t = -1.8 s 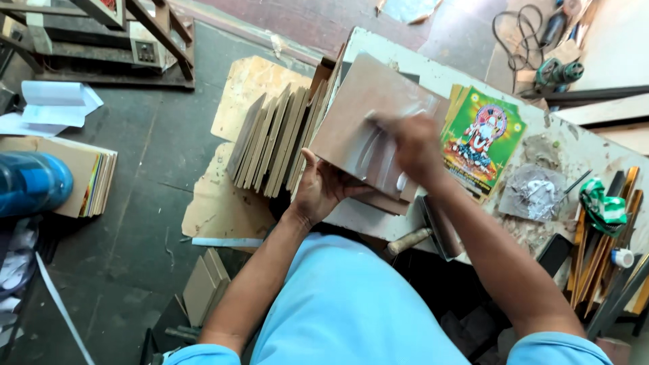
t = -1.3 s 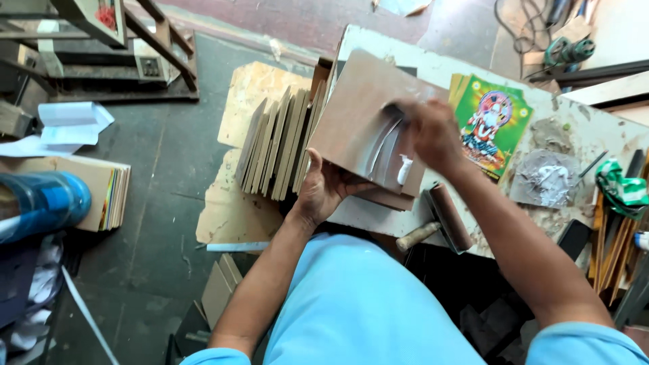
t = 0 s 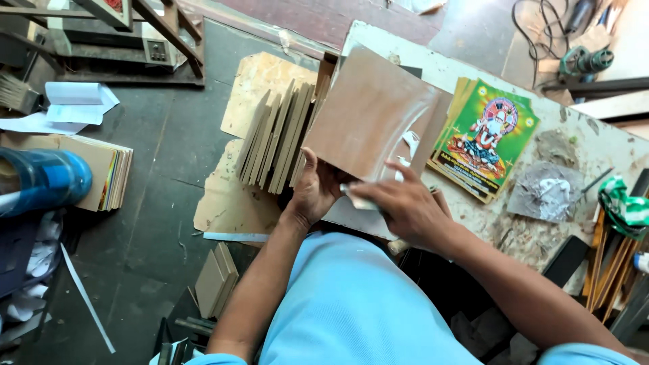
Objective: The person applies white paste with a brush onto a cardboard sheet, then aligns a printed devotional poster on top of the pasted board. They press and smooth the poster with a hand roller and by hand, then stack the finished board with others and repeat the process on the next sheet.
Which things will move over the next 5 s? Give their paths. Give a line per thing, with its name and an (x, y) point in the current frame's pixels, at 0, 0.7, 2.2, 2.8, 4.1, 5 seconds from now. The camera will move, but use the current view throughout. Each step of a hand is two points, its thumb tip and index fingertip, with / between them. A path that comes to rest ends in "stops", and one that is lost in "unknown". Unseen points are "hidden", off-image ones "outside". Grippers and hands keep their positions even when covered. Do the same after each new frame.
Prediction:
brown cardboard sheet: (371, 116) (373, 119) (391, 121) (391, 121) hidden hidden
green devotional poster: (487, 136) (487, 136) (502, 140) (569, 127) (388, 117) (394, 121)
flat paste scraper: (360, 196) (392, 218) (540, 204) stops
left hand: (302, 149)/(344, 138) (308, 148)/(349, 141) (312, 160)/(311, 157) (325, 137)/(321, 129) (332, 148)/(326, 148) (333, 150)/(327, 152)
right hand: (382, 193)/(360, 179) (412, 217)/(393, 208) (499, 182)/(518, 194) (559, 192)/(559, 196) (417, 182)/(420, 183) (420, 183)/(425, 187)

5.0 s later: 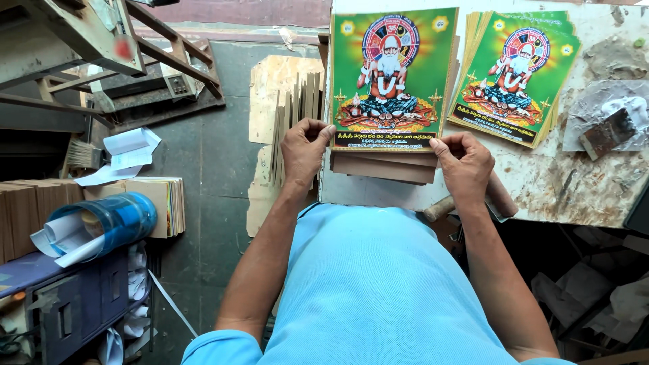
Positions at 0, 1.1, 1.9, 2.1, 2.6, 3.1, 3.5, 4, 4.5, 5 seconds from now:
left hand: (333, 127)/(328, 130) (340, 138)/(332, 150) (342, 135)/(333, 147) (341, 136)/(330, 144) (350, 48)/(336, 58) (363, 33)/(352, 20) (360, 27)/(353, 17) (359, 28)/(354, 19) (358, 28)/(354, 18) (359, 34)/(354, 23)
right hand: (435, 140)/(442, 142) (433, 141)/(440, 143) (436, 139)/(446, 143) (437, 137)/(447, 142) (446, 39)/(463, 40) (442, 30)/(446, 17) (442, 26)/(446, 16) (442, 27)/(447, 17) (441, 27)/(446, 19) (429, 121)/(469, 67)

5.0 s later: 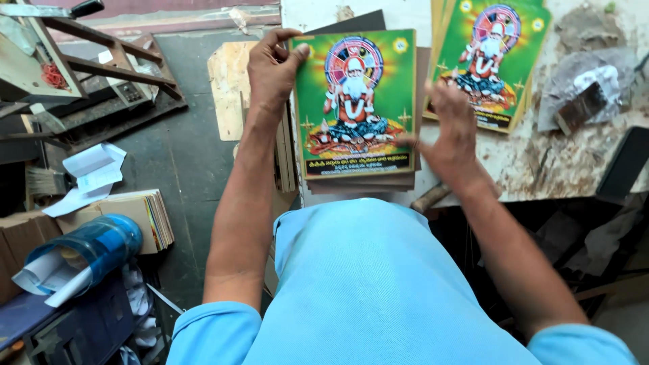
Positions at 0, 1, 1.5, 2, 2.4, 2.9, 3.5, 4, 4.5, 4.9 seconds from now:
hand roller with wooden handle: (446, 190) (466, 180) (395, 137) (399, 105) (395, 159) (377, 31) (379, 164) (348, 112) (333, 131) (316, 101)
left hand: (308, 50)/(300, 36) (310, 174)/(296, 151) (311, 162)/(291, 136) (318, 162)/(301, 133) (308, 165)/(290, 137) (299, 153)/(289, 122) (295, 167)/(283, 139) (378, 195)/(370, 165) (374, 192)/(355, 152) (379, 191)/(357, 142)
right hand: (395, 142)/(432, 84) (504, 183)/(516, 181) (411, 109)/(417, 111) (428, 74)/(428, 73) (393, 156)/(400, 164) outside (376, 162)/(380, 166) (327, 82)/(336, 85) (267, 135)/(279, 138) (262, 75)/(275, 80)

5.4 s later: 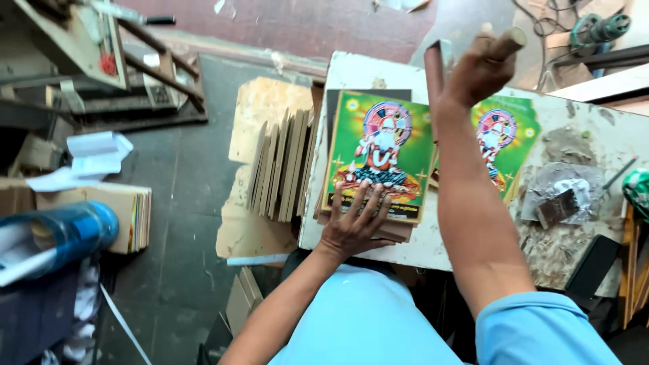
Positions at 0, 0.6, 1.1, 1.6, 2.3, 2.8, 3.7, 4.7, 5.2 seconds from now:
green devotional poster: (380, 156) (380, 156) (380, 156) (376, 156) (511, 206) outside outside stops
flat paste scraper: (557, 208) (557, 208) (557, 208) (557, 208) (557, 208) (557, 208) (570, 199) (569, 211) (576, 223)
hand roller with wooden handle: (446, 76) (431, 151) (438, 233) (478, 255) (483, 253) stops
left hand: (396, 242)/(389, 198) (401, 249)/(393, 204) (384, 234)/(356, 197) (343, 198)/(328, 188) (443, 217)/(434, 205) (411, 201)/(404, 189) (386, 213)/(348, 180) (387, 225)/(344, 181) (392, 226)/(347, 181)
right hand: (497, 27)/(482, 40) (465, 116)/(460, 123) (481, 223)/(478, 225) (436, 278)/(458, 258) (539, 279)/(507, 252) outside (581, 236)/(597, 213) (595, 224)/(591, 216) (587, 234)/(586, 224)

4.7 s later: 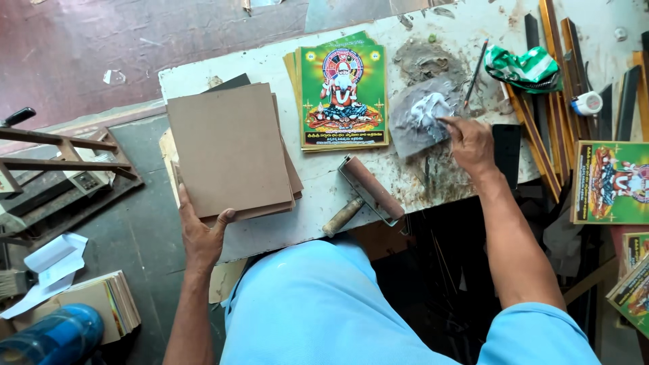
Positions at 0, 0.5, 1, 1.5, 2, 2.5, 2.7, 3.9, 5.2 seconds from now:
flat paste scraper: (442, 122) (443, 131) (256, 161) (323, 148) (299, 178) (272, 149) (265, 154) (212, 208) (269, 141)
brown cardboard sheet: (229, 150) (229, 150) (229, 150) (229, 150) (227, 160) (216, 179) (229, 172) (239, 169) (238, 174)
left hand: (236, 212)/(178, 188) (236, 211)/(179, 187) (236, 221)/(186, 194) (234, 220)/(182, 202) (214, 225)/(183, 205) (157, 231)/(191, 200) (172, 223)/(205, 194) (184, 221)/(223, 199) (175, 220)/(227, 193)
right hand: (448, 124)/(443, 119) (435, 138)/(431, 128) (253, 192)/(231, 180) (312, 159)/(305, 154) (290, 187)/(284, 181) (251, 161)/(253, 154) (233, 177)/(238, 169) (174, 221)/(149, 209) (239, 171)/(239, 172)

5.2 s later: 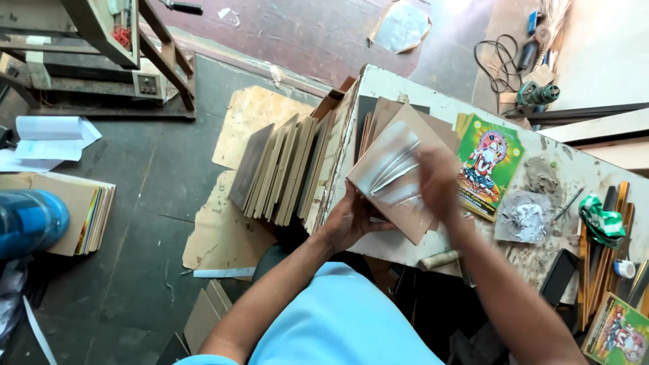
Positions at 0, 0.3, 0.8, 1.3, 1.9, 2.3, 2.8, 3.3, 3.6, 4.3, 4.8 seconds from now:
flat paste scraper: (423, 160) (371, 209) (407, 189) (445, 168) (438, 179) (478, 168) (453, 210) (401, 201) (401, 139) (350, 179) (357, 170)
brown cardboard sheet: (404, 172) (406, 166) (404, 167) (402, 164) (398, 163) (398, 160) (393, 177) (402, 160) (391, 167) (393, 155) (396, 155)
left hand: (349, 179)/(389, 182) (348, 178)/(384, 188) (347, 178)/(384, 178) (357, 183)/(386, 179) (356, 183)/(378, 179) (356, 181)/(376, 175) (353, 174)/(390, 179) (334, 182)/(368, 181) (333, 185)/(368, 181) (345, 190)/(360, 183) (343, 184)/(368, 178)
right hand: (413, 171)/(413, 172) (395, 204)/(387, 195) (419, 203)/(416, 191) (435, 187)/(431, 177) (450, 187)/(444, 174) (484, 175)/(475, 168) (468, 205)/(460, 195) (420, 196)/(403, 191) (402, 144)/(398, 140) (354, 200)/(341, 187) (375, 168)/(366, 156)

